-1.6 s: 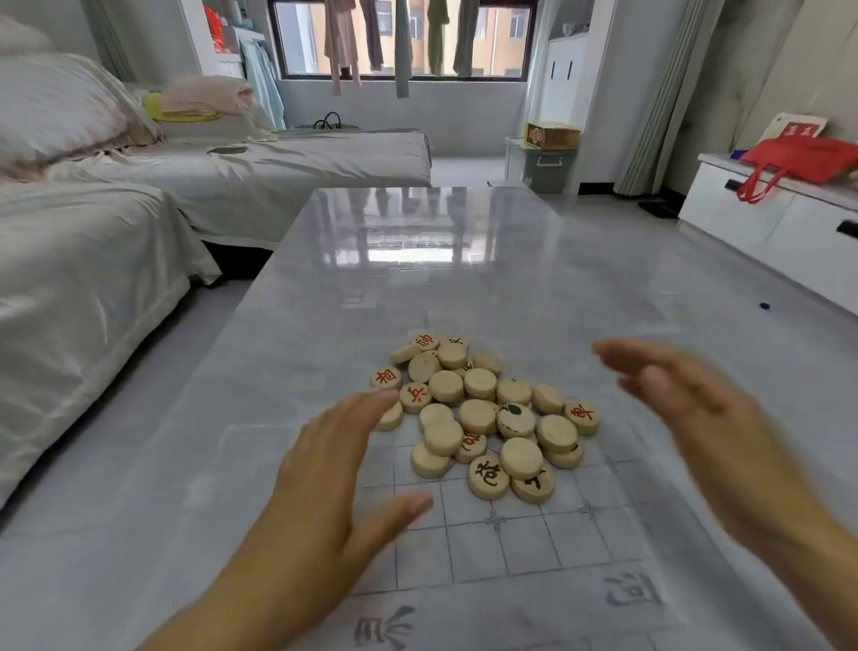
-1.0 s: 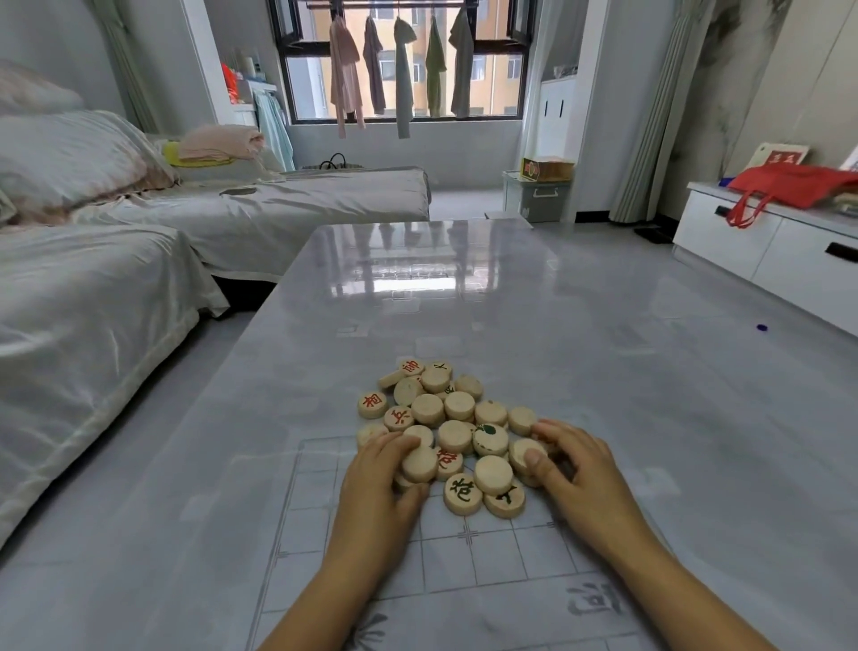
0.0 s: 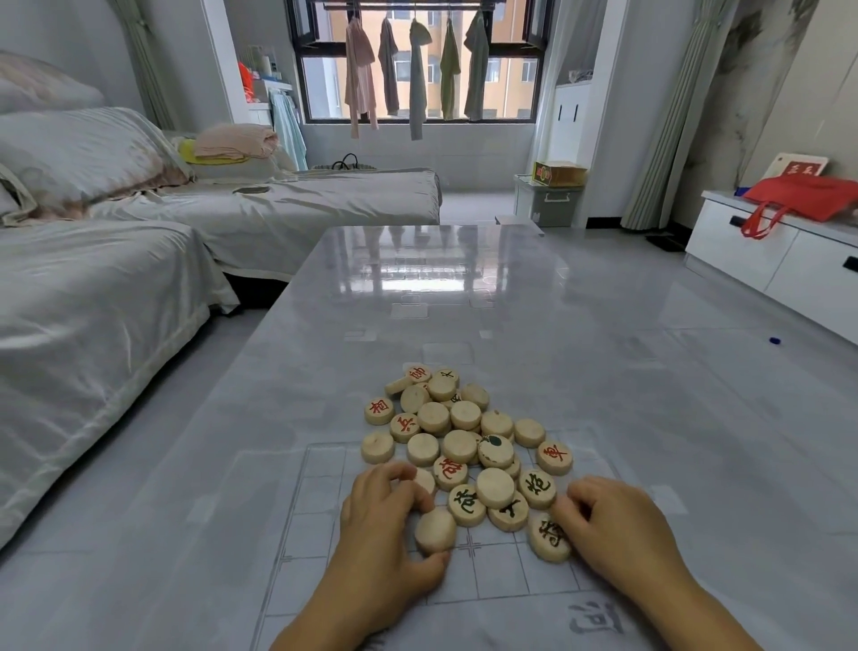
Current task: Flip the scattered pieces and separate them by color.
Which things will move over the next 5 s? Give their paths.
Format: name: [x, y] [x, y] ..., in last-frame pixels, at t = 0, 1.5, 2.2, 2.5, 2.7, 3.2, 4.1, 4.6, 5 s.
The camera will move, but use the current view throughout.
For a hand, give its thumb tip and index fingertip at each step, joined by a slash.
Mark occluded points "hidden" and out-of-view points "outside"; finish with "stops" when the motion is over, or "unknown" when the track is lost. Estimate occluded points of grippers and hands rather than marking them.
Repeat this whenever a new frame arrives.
red chariot chess piece: [434, 530] [449, 548] stops
black soldier chess piece: hidden hidden hidden hidden hidden [379, 495] [408, 487] stops
red horse chess piece: hidden hidden hidden hidden hidden [379, 447] [389, 454] [376, 481] [367, 492]
red soldier chess piece: hidden hidden hidden hidden hidden hidden [640, 482] [630, 522] [609, 530]
left hand: [455, 542]/[437, 508] [410, 480]/[415, 456] [425, 481]/[432, 453] [464, 441]/[463, 406] [451, 445]/[447, 424] [376, 479]/[355, 502] [403, 450]/[389, 427] [334, 474]/[342, 475] [374, 473]/[378, 457]
right hand: [558, 487]/[591, 519] [482, 443]/[477, 421] [550, 429]/[540, 418] [499, 414]/[495, 401] [578, 405]/[573, 407] [530, 418]/[530, 403] [593, 505]/[592, 489] [589, 508]/[582, 487] [596, 461]/[586, 463]

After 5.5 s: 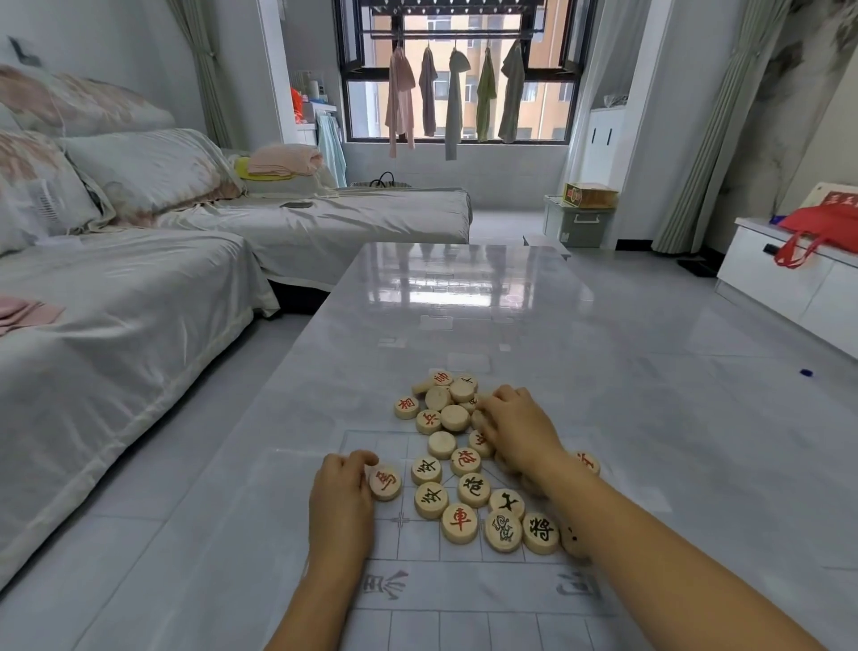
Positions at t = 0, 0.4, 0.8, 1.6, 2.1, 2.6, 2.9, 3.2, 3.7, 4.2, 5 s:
red horse chess piece: [385, 482] [407, 489] [403, 491] [402, 494] [401, 495] [399, 501] [399, 508] [398, 515] stops
red cannon chess piece: hidden [509, 435] [537, 434] [607, 523] stops
red horse chess piece: hidden hidden hidden hidden hidden [622, 445] [588, 468] [591, 468] [593, 469] [591, 472] [585, 469]
black chariot chess piece: hidden hidden hidden hidden hidden hidden hidden hidden hidden [368, 452] [380, 481]
left hand: [358, 468]/[374, 454] [402, 464]/[407, 460] [393, 463]/[395, 453] [433, 431]/[429, 425] [379, 477]/[385, 460] [420, 488]/[416, 451] [426, 472]/[426, 449] [453, 385]/[462, 352] [406, 397]/[412, 379] [372, 463]/[371, 437] [357, 473]/[358, 448]
right hand: [481, 405]/[479, 398] [554, 411]/[548, 406] [532, 425]/[545, 423] [610, 536]/[604, 521] [452, 420]/[442, 397] [623, 430]/[619, 426] [596, 449]/[589, 438] [601, 442]/[585, 441] [597, 441]/[585, 459] [594, 446]/[585, 464] [504, 403]/[487, 379]

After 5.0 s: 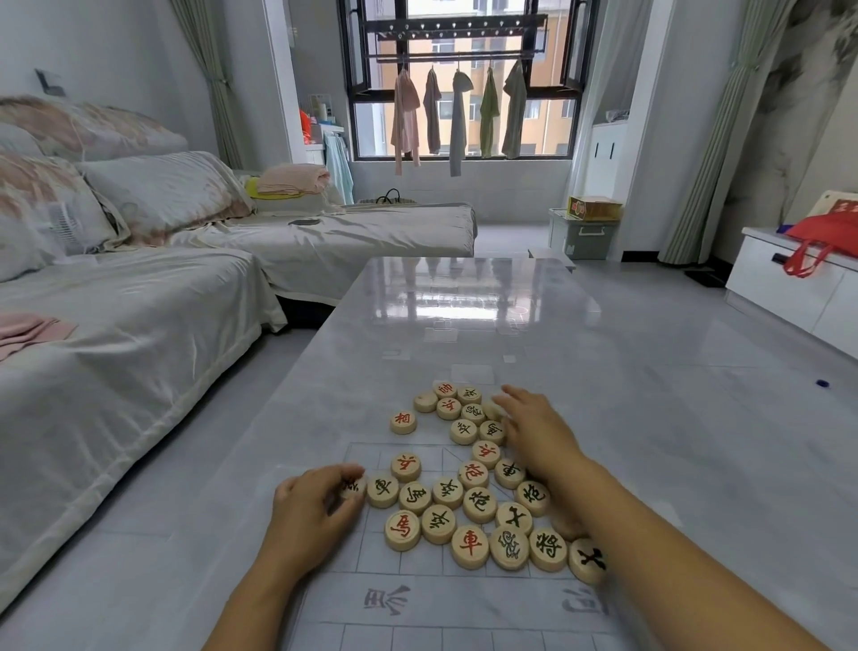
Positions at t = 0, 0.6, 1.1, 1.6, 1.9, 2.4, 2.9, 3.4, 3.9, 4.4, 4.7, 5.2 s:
black advisor chess piece: [515, 518] [515, 518] [515, 518] [515, 518] [515, 518] [515, 518] [515, 518] [515, 518] [515, 518] [515, 518] [517, 535] [520, 565]
red advisor chess piece: [495, 409] [626, 476] [621, 486] [614, 500] [620, 500] [627, 508] stops
red advisor chess piece: hidden [428, 401] [434, 406] [427, 440] [424, 451] [430, 458] [441, 468] stops
left hand: [360, 486]/[361, 461] [385, 445]/[392, 424] [424, 409]/[420, 404] [419, 420]/[426, 421] [410, 434]/[417, 420] [458, 506]/[469, 464] outside [397, 534]/[386, 485] [326, 509]/[323, 482] [432, 492]/[445, 468] [429, 496]/[441, 469] [471, 470]/[481, 446]
right hand: [508, 414]/[491, 391] [631, 461]/[620, 461] [616, 467]/[607, 459] [613, 468]/[596, 471] [615, 470]/[593, 463] [487, 544]/[481, 477] [476, 564]/[466, 494] [445, 554]/[435, 501] [357, 515]/[348, 467] [518, 537]/[516, 478] [481, 588]/[488, 512] [506, 546]/[492, 497]

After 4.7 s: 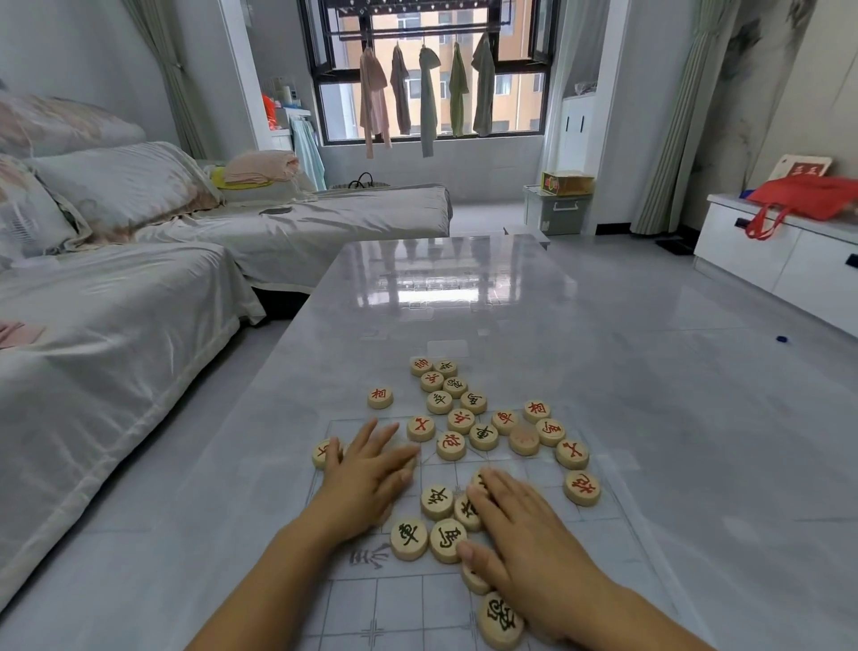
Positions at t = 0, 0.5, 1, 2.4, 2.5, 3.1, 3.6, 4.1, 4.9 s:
black advisor chess piece: [487, 491] [492, 514] [497, 545] [469, 531] stops
red cannon chess piece: [450, 444] [450, 444] [450, 444] [412, 440] [408, 436] [385, 416] stops
red cannon chess piece: [582, 487] [582, 487] [536, 474] [550, 424] stops
red advisor chess piece: [571, 452] [571, 452] [571, 452] [571, 452] [571, 452] [571, 452] [571, 452] [571, 452] [587, 431]
red soldier chess piece: [388, 440] [388, 440] [388, 440] [383, 452] [380, 447] [357, 423] stops
red soldier chess piece: [461, 420] [450, 409] [447, 411] [441, 436] [438, 434] [423, 422] [412, 413] stops
black elephant chess piece: hidden hidden [454, 387] [465, 428] [466, 436] [466, 481] stops
left hand: [407, 461]/[419, 437] [446, 435]/[455, 413] [440, 552]/[440, 480] [461, 483]/[452, 440] [459, 472]/[454, 433] [458, 406]/[446, 387] [454, 476]/[466, 448] [449, 470]/[461, 458] [339, 452]/[300, 415]
right hand: [455, 535]/[462, 470] [478, 498]/[465, 457] [472, 531]/[491, 462] [468, 457]/[459, 415] [470, 471]/[461, 424] [484, 479]/[466, 441] [435, 378]/[437, 359] [480, 474]/[458, 445] [564, 425]/[590, 384]

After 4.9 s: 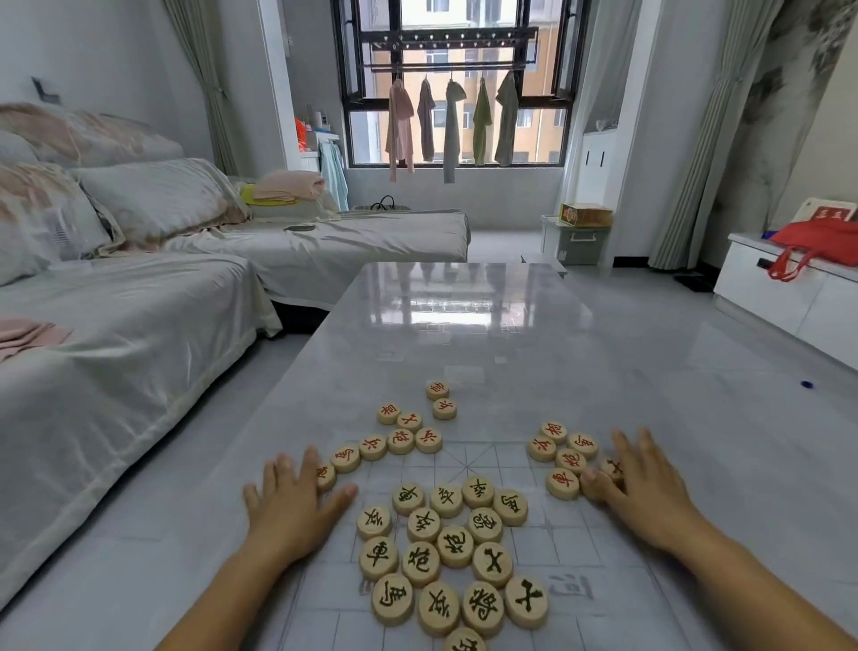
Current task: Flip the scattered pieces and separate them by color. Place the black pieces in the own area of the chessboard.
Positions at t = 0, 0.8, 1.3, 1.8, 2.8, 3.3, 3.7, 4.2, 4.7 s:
black general chess piece: [483, 607] [483, 607] [482, 483] [478, 477] [477, 477] [528, 650] outside outside outside
black elephant chess piece: [465, 643] [465, 643] [465, 502] [453, 535] [453, 535] [453, 535] [465, 597] [463, 558] [463, 558]
black soldier chess piece: [374, 521] [374, 521] [374, 521] [360, 460] stops
black horse chess piece: [509, 506] [509, 506] [523, 445] stops
left hand: [353, 475]/[316, 434] [423, 580]/[413, 481] [483, 516]/[482, 453] [383, 496]/[369, 459] [379, 499]/[367, 458] [374, 504]/[361, 468] [465, 638]/[472, 578] outside outside
right hand: [584, 463]/[611, 421] [521, 520]/[516, 460] [471, 500]/[469, 441] [531, 442]/[516, 427] [490, 482]/[472, 458] outside outside outside outside

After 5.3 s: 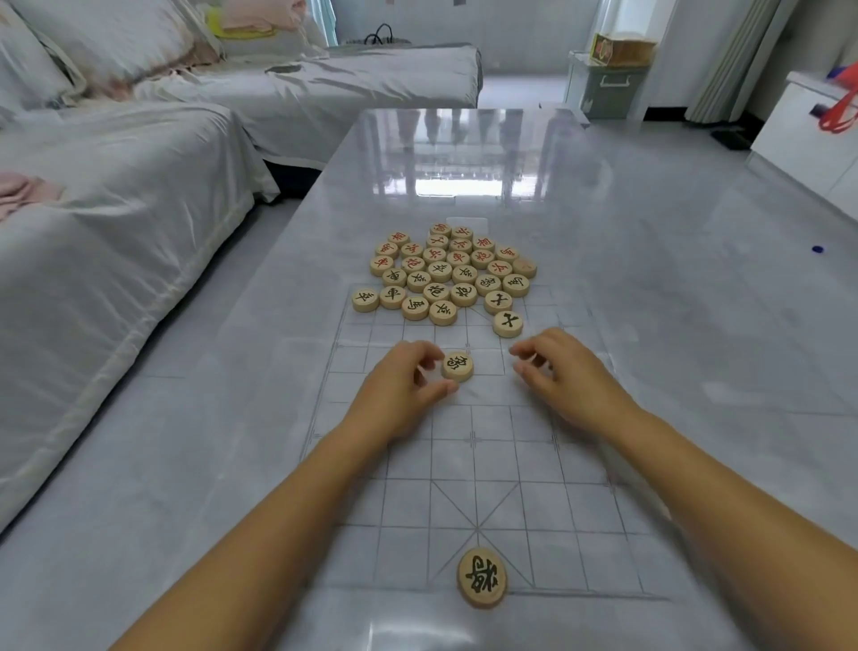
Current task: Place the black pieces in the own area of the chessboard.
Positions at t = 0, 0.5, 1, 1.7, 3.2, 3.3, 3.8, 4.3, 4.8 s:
black advisor chess piece: [499, 302] [499, 302] [499, 302] hidden [420, 558] stops
black advisor chess piece: [507, 323] [509, 322] [505, 333] [510, 333] [543, 561] [542, 562] [544, 570] stops
black elephant chess piece: [457, 365] [441, 374] [440, 381] [440, 381] [440, 381] [440, 381] [440, 381] [440, 381] [429, 375]
left hand: [459, 384]/[449, 355] [452, 381]/[451, 352] [429, 330]/[424, 312] [492, 323]/[514, 303] [445, 615]/[430, 537] [446, 623]/[430, 538] [446, 641]/[431, 529] [415, 415]/[415, 388] [454, 387]/[440, 352]
right hand: [514, 358]/[505, 345] [509, 327]/[515, 302] [498, 336]/[509, 319] [501, 336]/[516, 315] [530, 616]/[534, 540] [529, 608]/[523, 535] [530, 625]/[537, 558] [542, 419]/[535, 395] [474, 316]/[470, 292]

